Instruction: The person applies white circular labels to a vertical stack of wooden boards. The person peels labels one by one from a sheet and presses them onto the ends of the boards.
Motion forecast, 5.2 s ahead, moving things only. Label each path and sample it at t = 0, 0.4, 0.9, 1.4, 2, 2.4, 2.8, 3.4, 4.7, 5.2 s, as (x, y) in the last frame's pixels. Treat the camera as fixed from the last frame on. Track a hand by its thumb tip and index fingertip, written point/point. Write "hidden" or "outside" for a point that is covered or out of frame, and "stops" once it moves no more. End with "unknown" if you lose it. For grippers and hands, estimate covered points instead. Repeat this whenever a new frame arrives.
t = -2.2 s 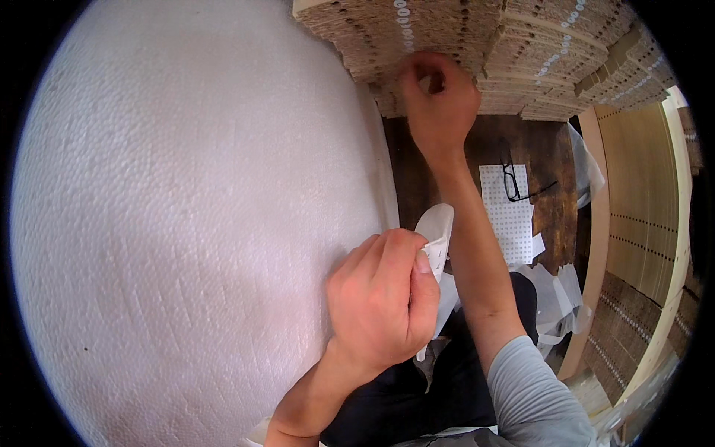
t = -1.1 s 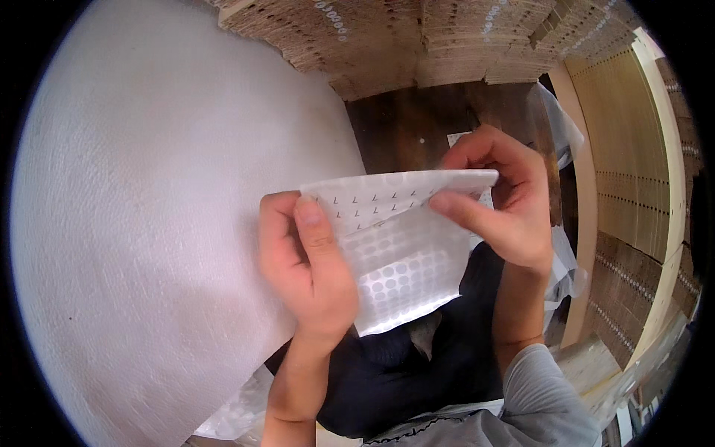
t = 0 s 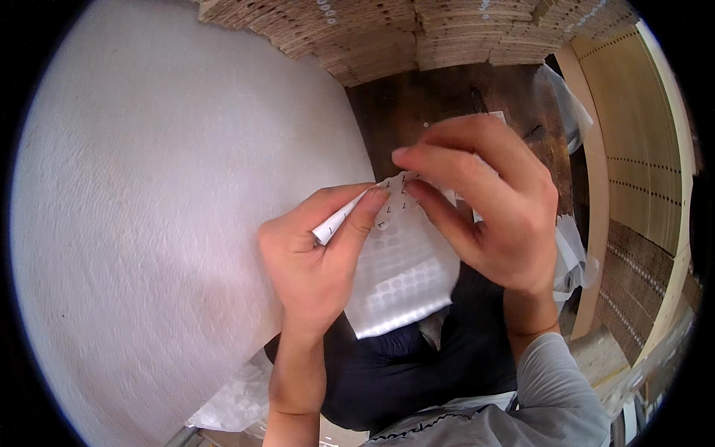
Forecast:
curled white sheet of round labels: (397, 257) (395, 255) (379, 253) (385, 265) (393, 263) (393, 258) (393, 255) (393, 269) (390, 287) (396, 286)
left hand: (376, 199)/(369, 185) (371, 195)/(366, 184) (349, 193)/(343, 190) (367, 230)/(362, 222) (377, 235)/(372, 227) (376, 238)/(371, 231) (376, 237)/(371, 227) (376, 238)/(370, 232) (391, 230)/(382, 224) (392, 233)/(386, 228)
right hand: (425, 185)/(414, 156) (419, 191)/(412, 172) (397, 139)/(399, 124) (346, 36)/(352, 28) (355, 39)/(367, 22) (369, 38)/(386, 29) (354, 45)/(371, 30) (402, 53)/(421, 43) unknown

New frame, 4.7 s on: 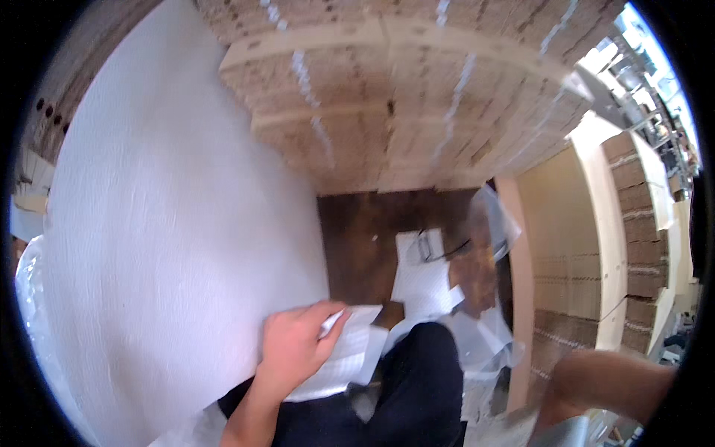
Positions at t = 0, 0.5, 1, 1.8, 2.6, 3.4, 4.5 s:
curled white sheet of round labels: (344, 352) (349, 352) (374, 346) (366, 361) (333, 396) (315, 393) (276, 408)
black-framed eyeglasses: (428, 247) (428, 247) (428, 247) (432, 250) (382, 329) (449, 386) hidden
left hand: (348, 314)/(342, 310) (349, 317)/(344, 313) (346, 330)/(356, 316) (367, 304)/(359, 280) (352, 349)/(348, 353) outside (228, 443)/(209, 416)

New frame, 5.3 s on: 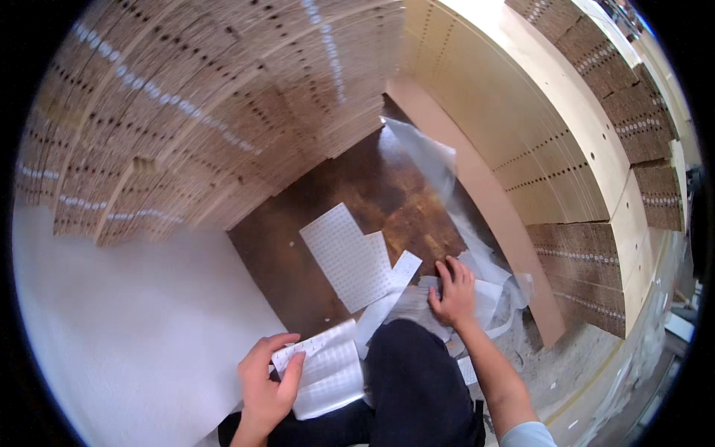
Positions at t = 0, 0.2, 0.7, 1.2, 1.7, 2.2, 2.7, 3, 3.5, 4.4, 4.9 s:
curled white sheet of round labels: (325, 369) (358, 345) (374, 344) (387, 335) (383, 326) (379, 340) (383, 300) (381, 260) (346, 266) (364, 269) (362, 273)
left hand: (298, 356)/(292, 338) (330, 359)/(324, 341) (349, 339)/(344, 326) (367, 318)/(363, 319) (357, 299)/(356, 301) (365, 298)/(365, 302) (360, 265)/(355, 263) (354, 226)/(346, 222) (325, 254)/(319, 244) (340, 282)/(320, 255) (338, 281)/(319, 257)
right hand: (433, 289)/(440, 263) (431, 290)/(438, 264) (436, 287)/(444, 262) (445, 270)/(446, 256) (415, 294)/(415, 277) (380, 310)/(381, 302) (409, 260)/(410, 259) (419, 249)/(420, 249) (362, 131)/(362, 127) (332, 79)/(335, 76) (336, 91)/(351, 84)

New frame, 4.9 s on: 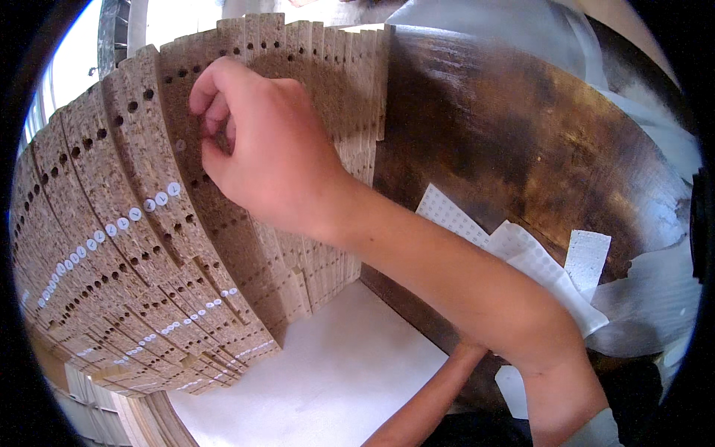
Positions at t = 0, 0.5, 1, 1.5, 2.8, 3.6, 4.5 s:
curled white sheet of round labels: (536, 263) (542, 265) (542, 264) (534, 247) (542, 306) (524, 304) (521, 307)
left hand: (504, 290)/(468, 269) (504, 289)/(471, 268) (494, 285)/(466, 266) (478, 270)/(452, 254) (475, 272)/(463, 262) stops
right hand: (214, 138)/(210, 110) (229, 131)/(244, 96) (220, 130)/(206, 102) (318, 173)/(331, 157) (400, 251)/(403, 238) (240, 124)/(251, 109) (264, 107)/(290, 85)

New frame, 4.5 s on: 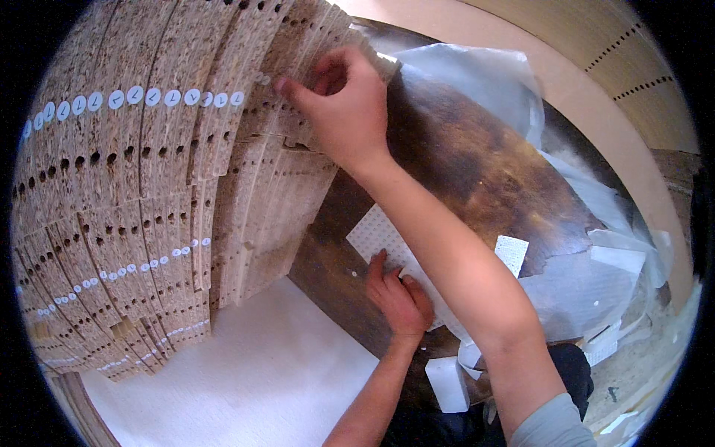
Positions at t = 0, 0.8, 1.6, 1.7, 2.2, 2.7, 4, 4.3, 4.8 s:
curled white sheet of round labels: (446, 310) (463, 293) (464, 282) (464, 283) (459, 286) (373, 302) (395, 367) (402, 377) (399, 396)
small white round label: hidden hidden hidden hidden hidden hidden hidden (414, 366) (331, 355)
left hand: (407, 280)/(399, 270) (405, 273)/(399, 267) (414, 266)/(411, 262) (413, 269)/(410, 265) (414, 275)/(410, 272) (347, 315)/(355, 311) (367, 388)/(387, 380) (374, 390)/(391, 383) (363, 405)/(381, 398)
right hand: (291, 83)/(318, 77) (450, 254)/(448, 225) (473, 238)/(470, 198) (479, 240)/(473, 202) (536, 243)/(510, 207) (540, 229)/(511, 195) (396, 356)/(396, 350) (419, 369)/(420, 367) (383, 377)/(332, 353)

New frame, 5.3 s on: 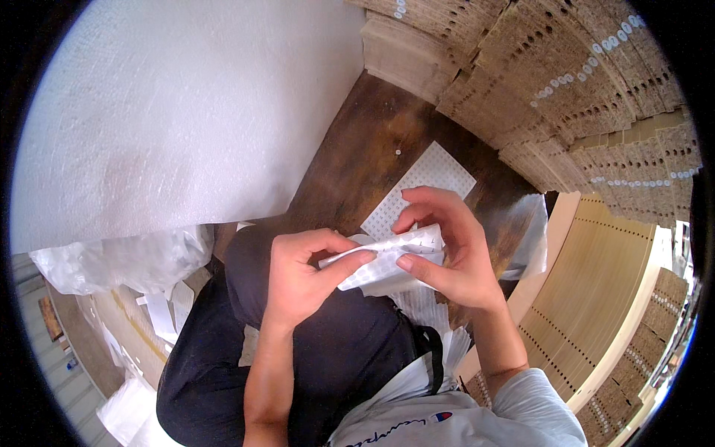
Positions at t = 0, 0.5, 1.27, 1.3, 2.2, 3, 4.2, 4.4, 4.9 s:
curled white sheet of round labels: (382, 263) (380, 279) (370, 286) (371, 283) (376, 288) (375, 299) (379, 306) (380, 306) (398, 305)
small white round label: (402, 194) (392, 202) (387, 203) (386, 201) hidden hidden hidden hidden hidden
left hand: (366, 257)/(359, 253) (366, 259)/(361, 253) (350, 264)/(346, 248) (351, 264)/(346, 248) (355, 243)/(351, 239) (354, 257)/(351, 250) (359, 265)/(355, 255) (359, 266)/(354, 257) (379, 262)/(375, 252)
right hand: (401, 256)/(404, 197) (395, 250)/(396, 205) (396, 255)/(390, 207) (398, 255)/(391, 205) (464, 226)/(474, 208) (565, 165)/(569, 172) (559, 163)/(570, 168) (559, 164)/(571, 172) (423, 264)/(431, 243)

